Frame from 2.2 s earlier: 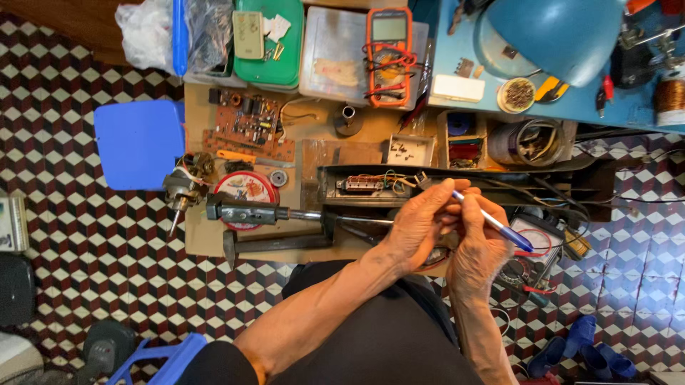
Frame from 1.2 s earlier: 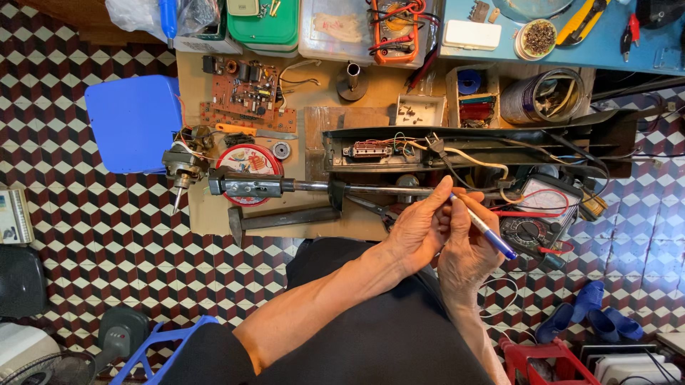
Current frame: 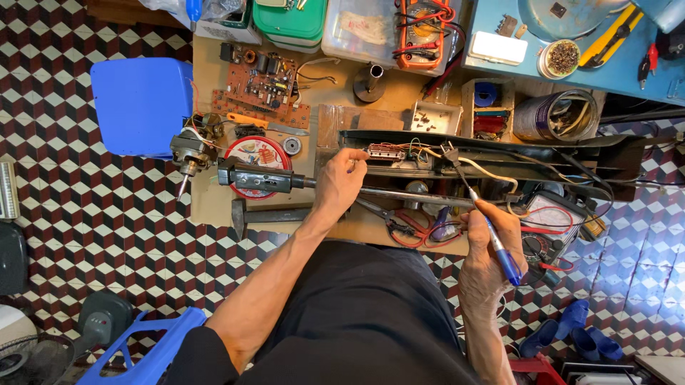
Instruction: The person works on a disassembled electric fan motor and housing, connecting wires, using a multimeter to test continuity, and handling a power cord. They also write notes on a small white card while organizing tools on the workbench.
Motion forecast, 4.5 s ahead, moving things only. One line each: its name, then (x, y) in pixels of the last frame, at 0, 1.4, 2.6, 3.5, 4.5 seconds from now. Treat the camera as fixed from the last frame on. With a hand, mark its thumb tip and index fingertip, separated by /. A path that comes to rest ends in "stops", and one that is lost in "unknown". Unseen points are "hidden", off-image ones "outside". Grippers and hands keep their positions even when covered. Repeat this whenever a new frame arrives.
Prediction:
white and blue pen: (495, 237) (512, 162) (501, 149) (528, 59) (518, 56)
left hand: (362, 159)/(364, 153) (367, 163)/(367, 147) (374, 159)/(376, 147) (486, 51)/(481, 7) (476, 61)/(469, 36)
right hand: (478, 217)/(480, 202) (492, 146)/(498, 134) (481, 135)/(486, 125) (506, 45)/(510, 37) (496, 46)/(499, 42)

